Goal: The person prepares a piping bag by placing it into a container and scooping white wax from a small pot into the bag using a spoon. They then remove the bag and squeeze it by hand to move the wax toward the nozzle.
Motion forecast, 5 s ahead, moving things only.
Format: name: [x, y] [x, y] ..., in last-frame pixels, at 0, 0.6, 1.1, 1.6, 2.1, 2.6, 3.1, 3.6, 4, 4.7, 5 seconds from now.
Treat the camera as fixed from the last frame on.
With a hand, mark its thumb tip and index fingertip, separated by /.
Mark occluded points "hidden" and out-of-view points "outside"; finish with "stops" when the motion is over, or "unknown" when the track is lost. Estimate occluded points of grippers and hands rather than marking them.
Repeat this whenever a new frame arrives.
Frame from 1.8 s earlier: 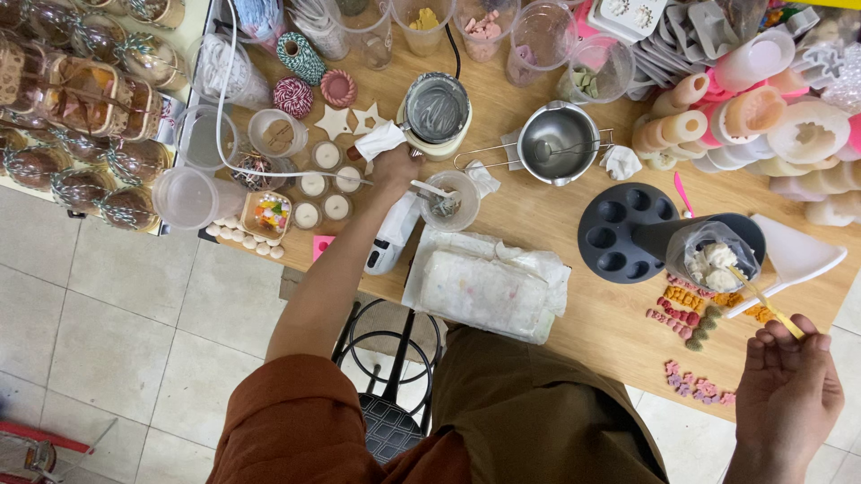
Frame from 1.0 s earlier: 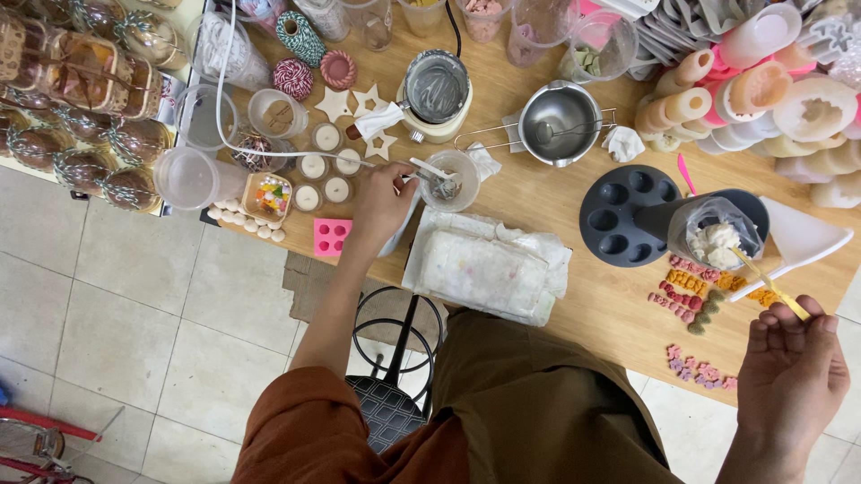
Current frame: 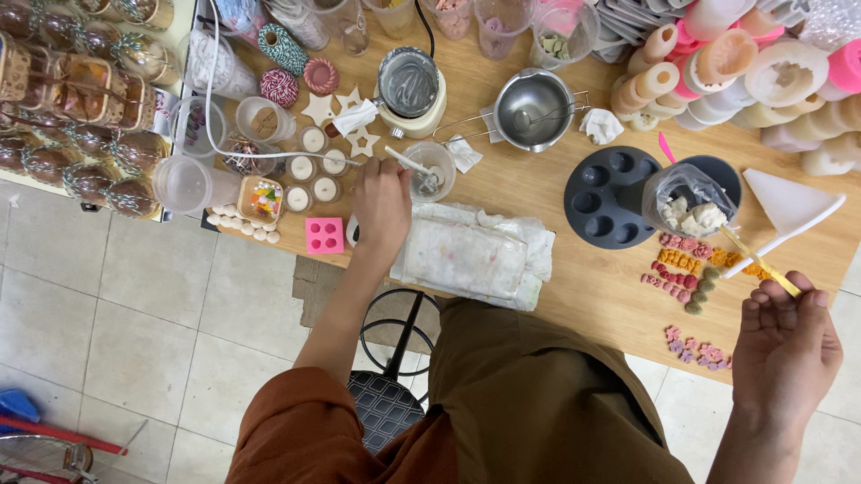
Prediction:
long gold spoon: [759, 261] [750, 263] [754, 266] [743, 252] [718, 266] [705, 259] [728, 290] [738, 302] [678, 250] [676, 292] [631, 260]
metal whisk beater: [422, 176] [392, 68] [391, 97] [383, 86] stops
left hand: [408, 173]/[399, 174] [350, 50]/[342, 55] [344, 98]/[333, 97] [532, 201]/[540, 182] [613, 231]/[612, 207] [704, 246]/[690, 141] [684, 242]/[677, 151] [657, 249]/[639, 167] [660, 241]/[648, 165] [656, 242]/[639, 165] [619, 285]/[601, 217]
right hand: [820, 306]/[788, 293] [810, 305]/[777, 294] [813, 302]/[780, 286] [778, 302]/[758, 281] [714, 298]/[708, 279] [700, 293]/[687, 290] [733, 329]/[726, 316] [732, 319]/[739, 305] [678, 284]/[671, 266] [684, 337]/[671, 319] [682, 298]/[670, 274]

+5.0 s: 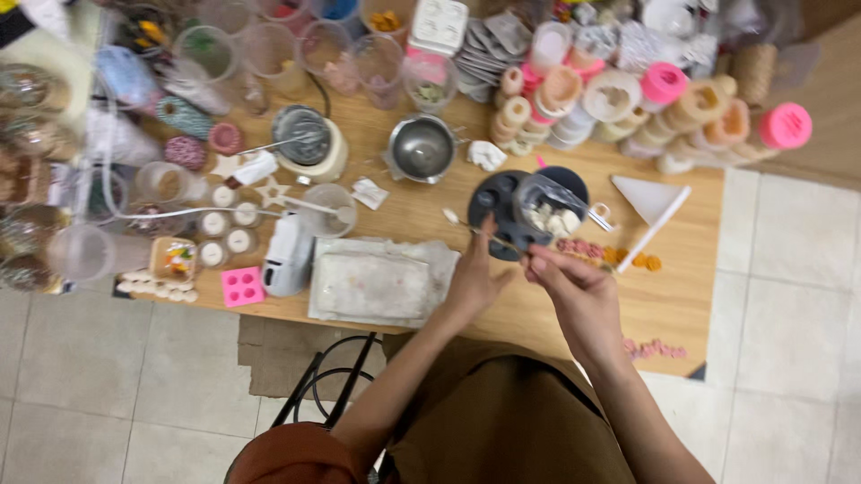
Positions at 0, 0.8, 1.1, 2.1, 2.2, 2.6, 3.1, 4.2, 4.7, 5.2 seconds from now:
long gold spoon: [487, 238] [303, 147] [304, 149] hidden hidden hidden hidden hidden hidden hidden
left hand: [515, 273]/[488, 217] [422, 300]/[417, 269] [435, 298]/[434, 272] [506, 226]/[504, 222] [515, 224]/[514, 225] [526, 227]/[513, 227] [549, 178]/[551, 168] [544, 179]/[543, 173] [541, 177]/[542, 167] [539, 175]/[540, 164]
right hand: [542, 265]/[533, 249] [317, 148]/[324, 130] [376, 184]/[373, 166] [567, 226]/[566, 218] [571, 223]/[565, 219] [590, 214]/[589, 210] [557, 197]/[568, 176] [557, 194]/[561, 179] [570, 213]/[578, 197] [603, 209]/[576, 200]

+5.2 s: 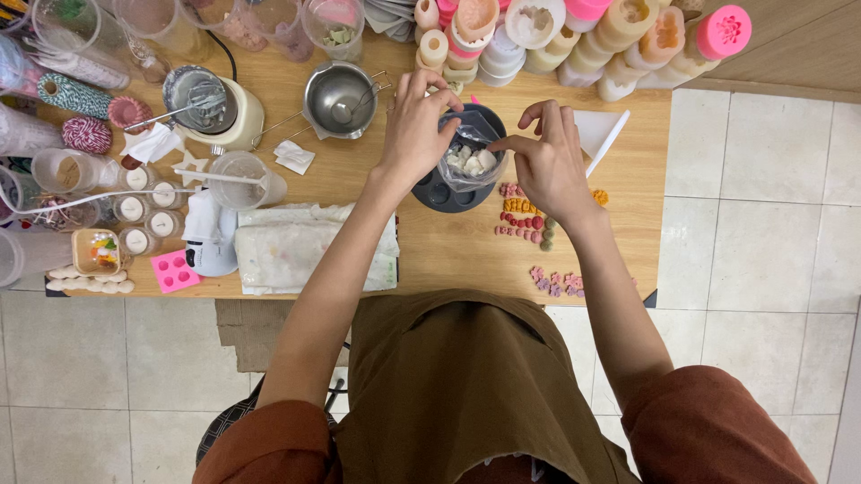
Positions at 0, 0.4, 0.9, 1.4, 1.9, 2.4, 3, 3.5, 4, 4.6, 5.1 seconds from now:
clear piping bag with white wax: [471, 159] [469, 157] [471, 155] [474, 152] [438, 148] [292, 219] [285, 280] [88, 284] [64, 161] [65, 250] [119, 365]
left hand: [456, 125]/[454, 113] [455, 124]/[453, 113] [447, 146]/[428, 153] [440, 134]/[427, 142] [420, 112]/[392, 100] [255, 153]/[209, 157] [179, 188]/[176, 175] outside/[43, 170] [169, 246]/[177, 134] [60, 281]/[43, 219] [47, 340]/[104, 238]
right hand: [521, 154]/[492, 147] [520, 157]/[490, 149] [519, 163]/[519, 154] [518, 152]/[516, 168] [505, 144]/[503, 131] [352, 330]/[328, 287] [350, 328]/[369, 317] [166, 295]/[195, 286] outside [66, 293]/[59, 183] [63, 345]/[90, 354]

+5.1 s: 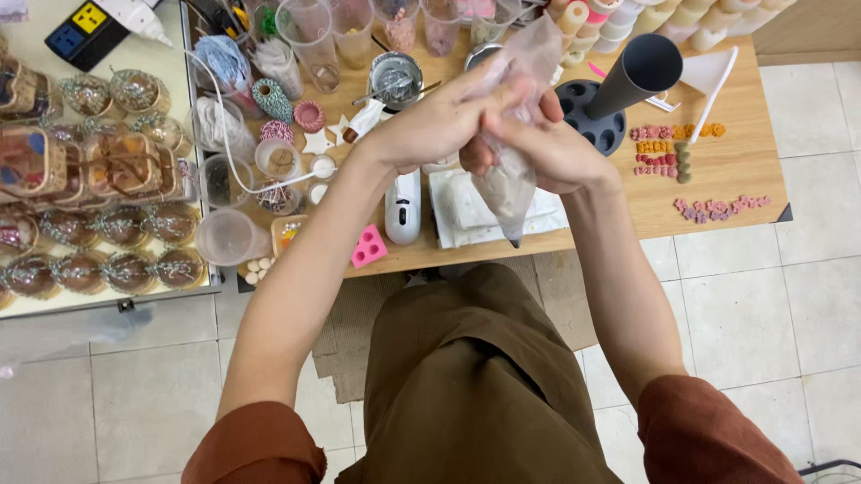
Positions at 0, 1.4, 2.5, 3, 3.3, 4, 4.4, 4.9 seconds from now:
clear piping bag with white wax: [509, 155] [482, 188] [501, 190] [494, 198] [494, 204] [516, 187] [519, 178] [493, 170]
left hand: [514, 91]/[513, 45] [521, 66]/[521, 81] [508, 48]/[504, 98] [504, 77]/[500, 97] [511, 87]/[496, 100] [513, 31]/[525, 85] [546, 68]/[555, 106] [493, 57]/[492, 80]
right hand: [490, 121]/[486, 147] [479, 131]/[488, 174] [510, 133]/[519, 178] [509, 146]/[514, 190] [508, 163]/[511, 204] [536, 150]/[509, 182] [536, 116]/[519, 141] [505, 137]/[490, 166]

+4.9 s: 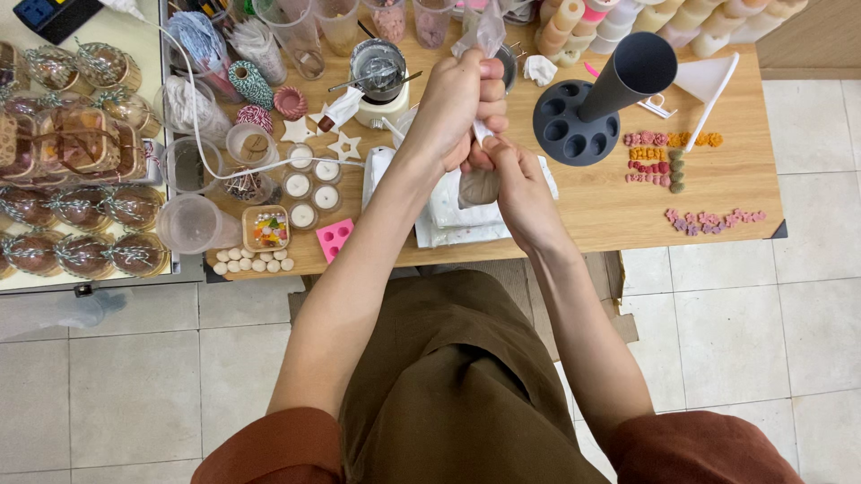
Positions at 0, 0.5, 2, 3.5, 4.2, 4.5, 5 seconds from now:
clear piping bag with white wax: [480, 172] [480, 186] [495, 179] [488, 187] [525, 187] [521, 190] [511, 183]
left hand: [482, 57]/[481, 79] [481, 64]/[474, 75] [485, 59]/[478, 71] [501, 56]/[514, 83] [544, 84]/[539, 92] [538, 78]/[529, 90] [544, 61]/[545, 77]
right hand: [492, 138]/[477, 167] [491, 168]/[479, 191] [504, 178]/[477, 168] [515, 149]/[504, 185] [544, 103]/[555, 146] [537, 100]/[537, 141] [540, 111]/[514, 127]

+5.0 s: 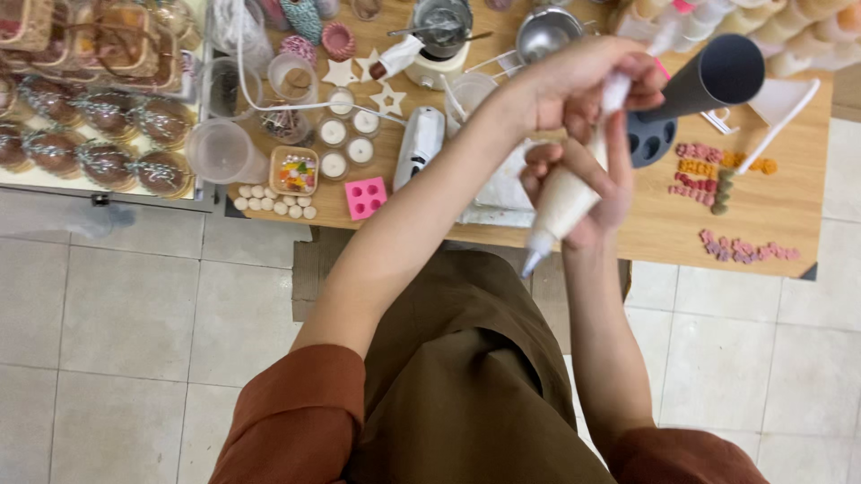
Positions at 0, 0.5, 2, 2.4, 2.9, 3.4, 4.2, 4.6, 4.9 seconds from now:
clear piping bag with white wax: [572, 188] [591, 196] [589, 214] [658, 223] [655, 242] [662, 266] [669, 266] [661, 268] [656, 276]
clear plastic cup with white spoon: [470, 100] [470, 100] [470, 100] [470, 100] [491, 116] [637, 30] [631, 8] [609, 16] [626, 4]
left hand: [645, 60]/[642, 79] [667, 56]/[666, 76] [607, 99]/[611, 127] [454, 164]/[441, 152] [509, 145]/[476, 103] [622, 89]/[608, 0] [613, 54]/outside [615, 40]/outside [631, 56]/outside
right hand: [630, 119]/[602, 132] [636, 134]/[630, 188] [617, 149]/[635, 194] [693, 176]/[702, 215] [695, 196]/[701, 230] [706, 227]/[705, 258] [707, 239]/[706, 263] [699, 235]/[699, 260] [697, 240]/[696, 270]

